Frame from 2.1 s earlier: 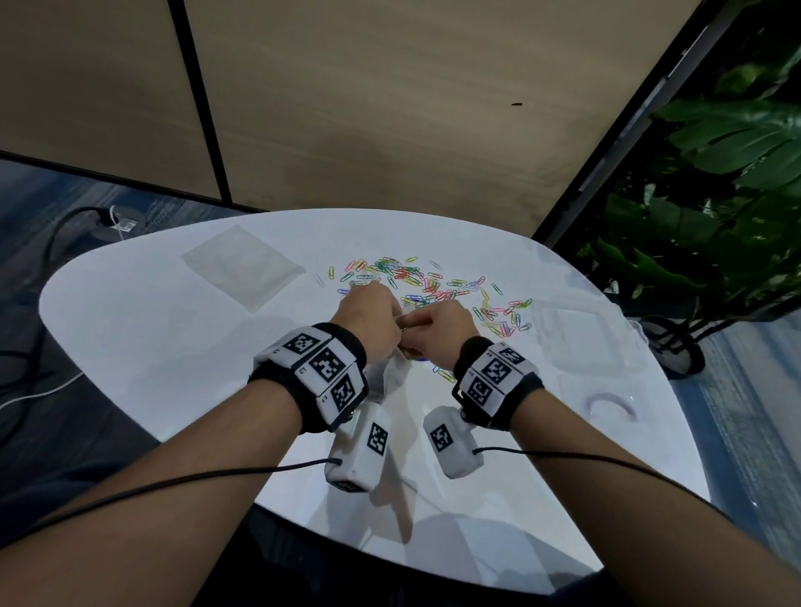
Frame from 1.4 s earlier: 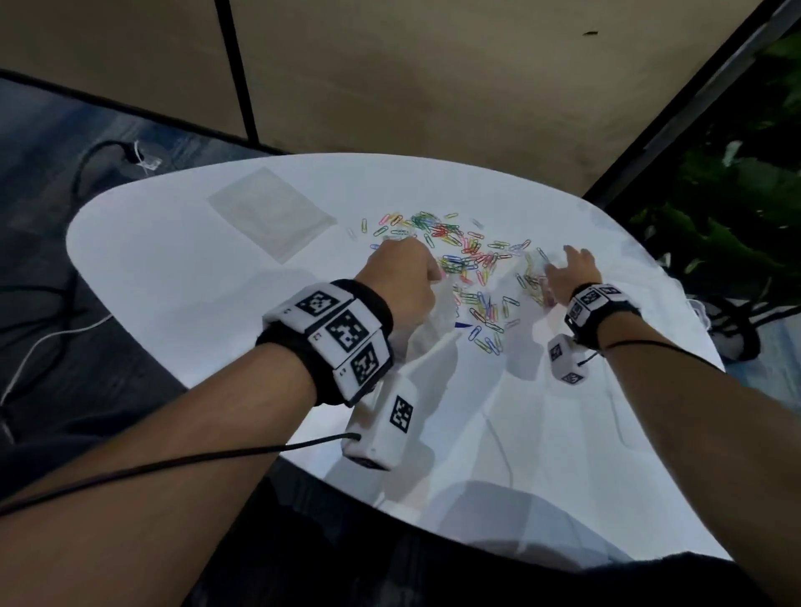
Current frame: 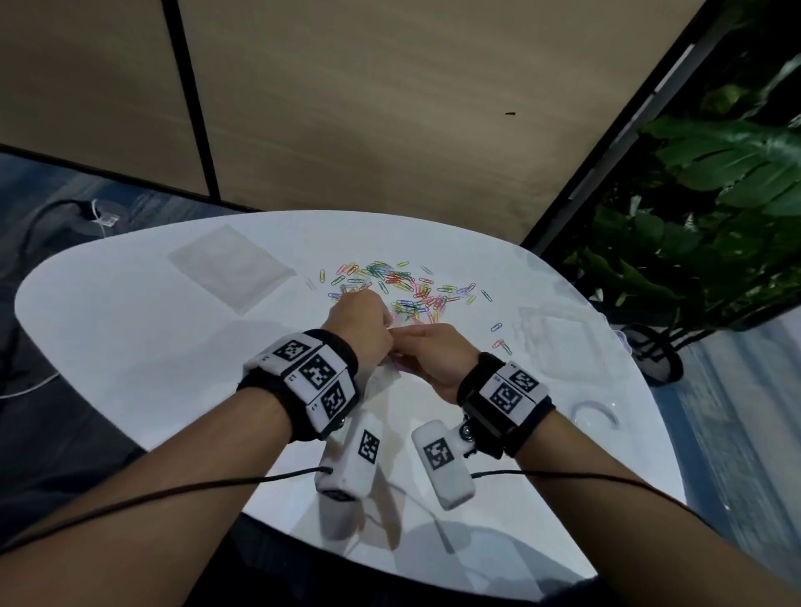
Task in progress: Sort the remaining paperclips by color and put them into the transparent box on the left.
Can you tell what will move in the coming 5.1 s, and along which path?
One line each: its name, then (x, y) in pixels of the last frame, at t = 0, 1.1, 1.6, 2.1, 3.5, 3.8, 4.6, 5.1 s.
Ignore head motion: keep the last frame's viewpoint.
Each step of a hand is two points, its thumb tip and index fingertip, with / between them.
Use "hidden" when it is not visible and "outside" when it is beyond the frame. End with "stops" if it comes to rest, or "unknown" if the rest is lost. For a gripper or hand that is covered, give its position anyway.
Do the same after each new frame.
small clear plastic bag: (379, 379) (370, 362) (365, 361) (369, 358) (333, 354) (344, 353) (339, 351) (330, 365)
bunch of colorful paperclips: (411, 292) (411, 292) (411, 292) (411, 292) (411, 292) (411, 292) (382, 297) (367, 290)
left hand: (383, 331)/(393, 323) (350, 327)/(365, 323) (345, 330)/(369, 334) (348, 327)/(368, 325) (318, 317)/(334, 307) (327, 316)/(345, 308) (319, 315)/(338, 315) (321, 322)/(345, 324)
right hand: (391, 347)/(383, 344) (478, 363)/(481, 352) (442, 357)/(432, 358) (425, 312)/(413, 312) (402, 351)/(427, 327) (398, 346)/(396, 326) (396, 282)/(387, 288) (345, 334)/(331, 333)

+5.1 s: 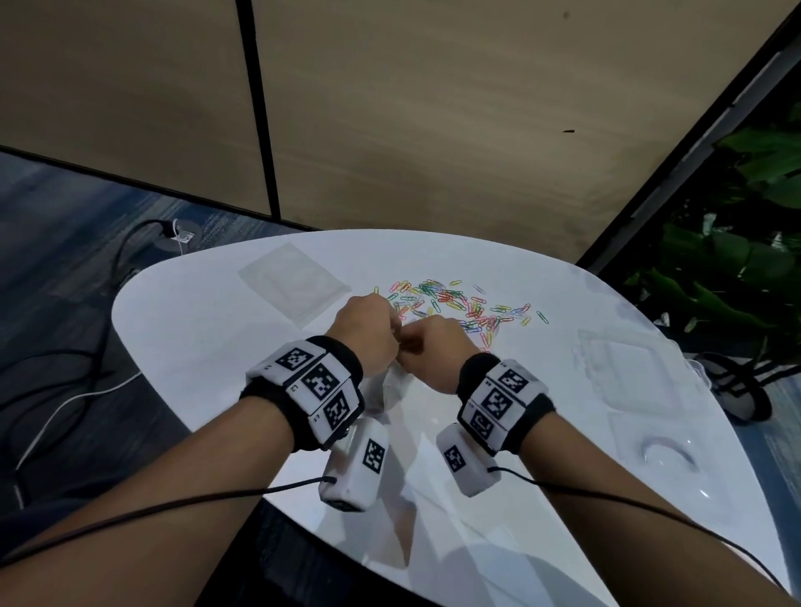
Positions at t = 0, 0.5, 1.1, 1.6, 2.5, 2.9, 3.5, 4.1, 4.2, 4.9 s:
small clear plastic bag: (388, 383) (361, 362) (348, 358) (350, 357) (312, 355) (324, 358) (343, 352) (330, 366) (334, 356) (332, 353)
bunch of colorful paperclips: (453, 304) (453, 304) (453, 304) (398, 307) (456, 306) (456, 306) (375, 282) (436, 310) stops
left hand: (381, 339)/(403, 342) (343, 323)/(360, 314) (330, 319)/(348, 314) (328, 319)/(348, 315) (289, 316)/(311, 307) (304, 320)/(324, 310) (317, 321)/(339, 328) (320, 323)/(333, 309) (311, 319)/(325, 309) (305, 322)/(326, 320)
right hand: (403, 352)/(388, 351) (457, 404)/(480, 372) (442, 344)/(434, 348) (408, 305)/(396, 303) (377, 315)/(376, 301) (407, 331)/(400, 336) (379, 290)/(376, 285) (342, 331)/(327, 331) (361, 304)/(352, 303) (423, 352)/(421, 358)

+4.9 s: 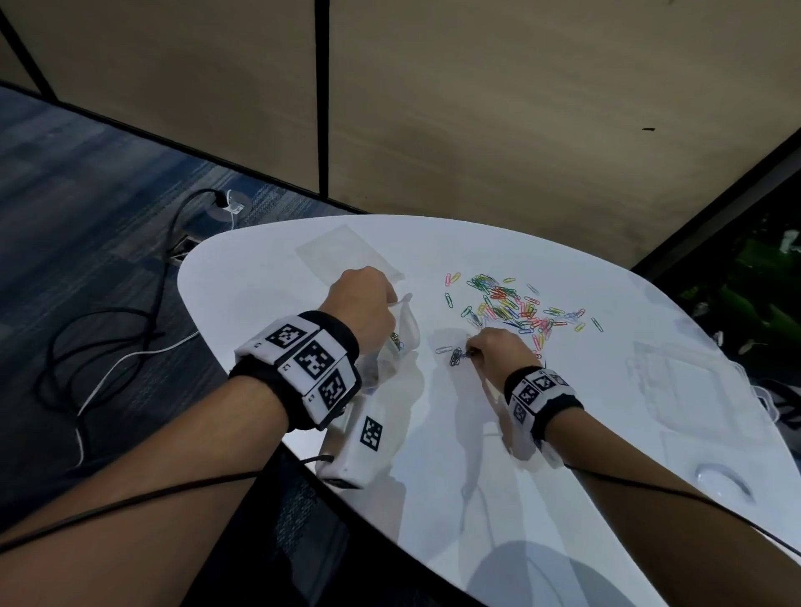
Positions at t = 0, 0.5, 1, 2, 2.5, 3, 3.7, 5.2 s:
small clear plastic bag: (396, 342) (414, 342) (398, 362) (410, 347) (411, 349) (405, 364) (412, 346) (481, 348)
bunch of colorful paperclips: (514, 312) (464, 299) (522, 310) (522, 310) (522, 310) (522, 310) (522, 310) (544, 309)
left hand: (373, 308)/(391, 308) (394, 309)/(414, 314) (399, 309)/(414, 313) (388, 310)/(407, 311) (394, 311)/(411, 309) (404, 316)/(419, 321) (395, 311)/(410, 302) (461, 318)/(475, 313)
right hand: (474, 348)/(471, 353) (459, 301)/(453, 299) (417, 325)/(404, 323) (510, 379)/(493, 345) (505, 343)/(503, 340) (423, 335)/(409, 337) (442, 409)/(441, 362) (541, 306)/(532, 304)

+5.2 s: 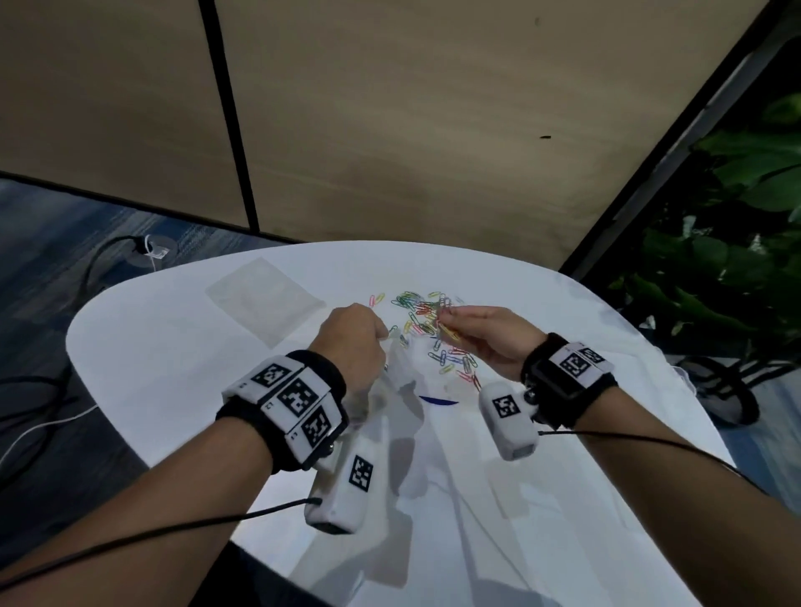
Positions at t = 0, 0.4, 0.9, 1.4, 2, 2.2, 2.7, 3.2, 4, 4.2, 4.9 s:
small clear plastic bag: (390, 370) (401, 393) (383, 369) (375, 371) (372, 366) (370, 369) (320, 353) (322, 359) (348, 356) (338, 371) (346, 358)
bunch of colorful paperclips: (434, 324) (436, 323) (436, 323) (414, 318) (371, 309) (371, 309) (371, 309) (387, 312) (341, 311) (367, 313) (367, 313)
left hand: (365, 343)/(383, 335) (398, 342)/(414, 347) (365, 329)/(384, 321) (356, 328)/(372, 323) (347, 328)/(367, 324) (347, 327)/(366, 324) (293, 314)/(313, 312) (299, 320)/(321, 320) (323, 322)/(339, 318) (330, 321)/(341, 313) (323, 322)/(340, 313)
right hand: (445, 320)/(437, 319) (410, 352)/(407, 366) (495, 321)/(514, 314) (442, 330)/(437, 320) (438, 304)/(433, 303) (377, 321)/(373, 314) (384, 293)/(378, 287) (414, 365)/(399, 327) (374, 319)/(372, 312) (352, 340)/(344, 332) (457, 319)/(471, 308)

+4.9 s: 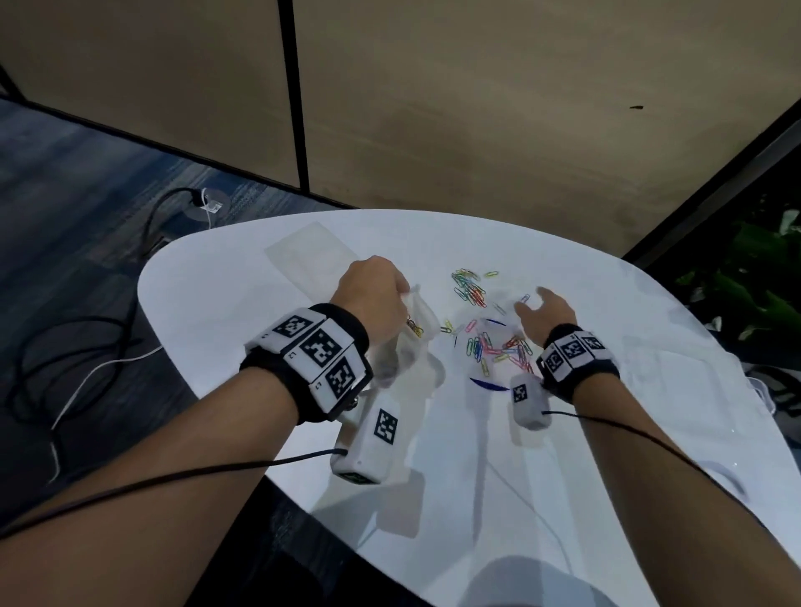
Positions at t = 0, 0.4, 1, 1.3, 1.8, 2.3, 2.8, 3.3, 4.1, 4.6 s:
small clear plastic bag: (408, 334) (399, 335) (398, 336) (405, 335) (399, 349) (401, 353) (393, 339) (395, 339) (411, 346) (414, 357)
bunch of colorful paperclips: (487, 327) (464, 295) (471, 325) (473, 338) (473, 338) (473, 338) (473, 338) (465, 343) (501, 355) hidden
left hand: (388, 296)/(404, 287) (384, 293)/(398, 285) (383, 295)/(399, 289) (388, 296)/(402, 290) (398, 297)/(408, 289) (399, 304)/(412, 295) (375, 295)/(393, 293) (378, 296)/(394, 290) (398, 311)/(413, 310) (415, 314)/(422, 330)
right hand: (517, 303)/(532, 293) (480, 311)/(470, 279) (473, 305)/(472, 302) (450, 288)/(444, 286) (413, 327)/(408, 314) (418, 327)/(413, 329) (478, 273)/(465, 269) (438, 300)/(442, 279) (510, 346)/(507, 343) (431, 346)/(420, 332)

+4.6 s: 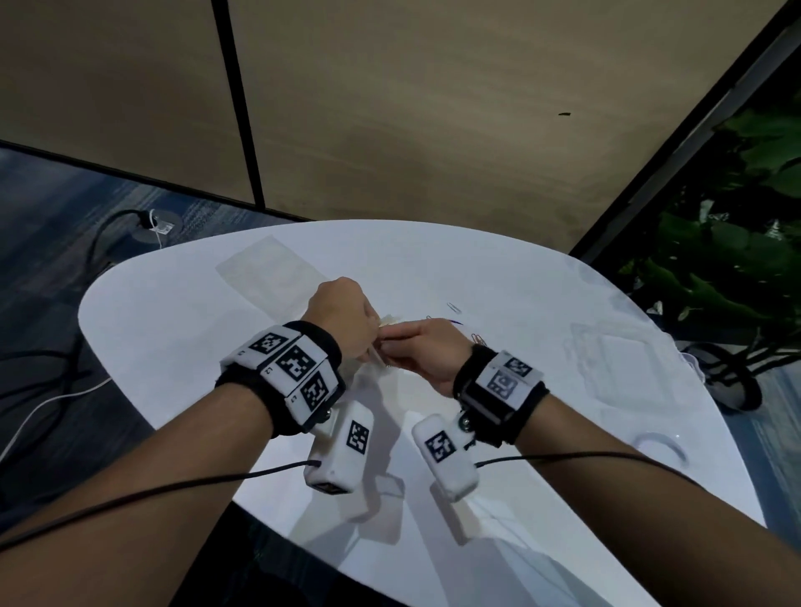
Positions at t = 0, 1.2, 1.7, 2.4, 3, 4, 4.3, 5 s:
small clear plastic bag: (368, 360) (350, 353) (364, 358) (380, 374) (379, 361) (369, 368) (370, 369) (380, 382)
bunch of colorful paperclips: hidden (466, 352) (471, 355) (472, 357) (472, 357) (444, 401) (443, 407) (448, 420)
left hand: (366, 319)/(374, 334) (330, 317)/(345, 322) (347, 317)/(361, 326) (374, 325)/(385, 341) (362, 324)/(373, 327) (350, 333)/(360, 336) (353, 333)/(365, 338) (373, 332)/(388, 340)
right hand: (384, 349)/(374, 337) (461, 386)/(440, 362) (469, 381)/(464, 384) (396, 350)/(383, 351) (467, 309)/(449, 308) (455, 441)/(441, 395) (461, 441)/(447, 427) (400, 352)/(401, 338)

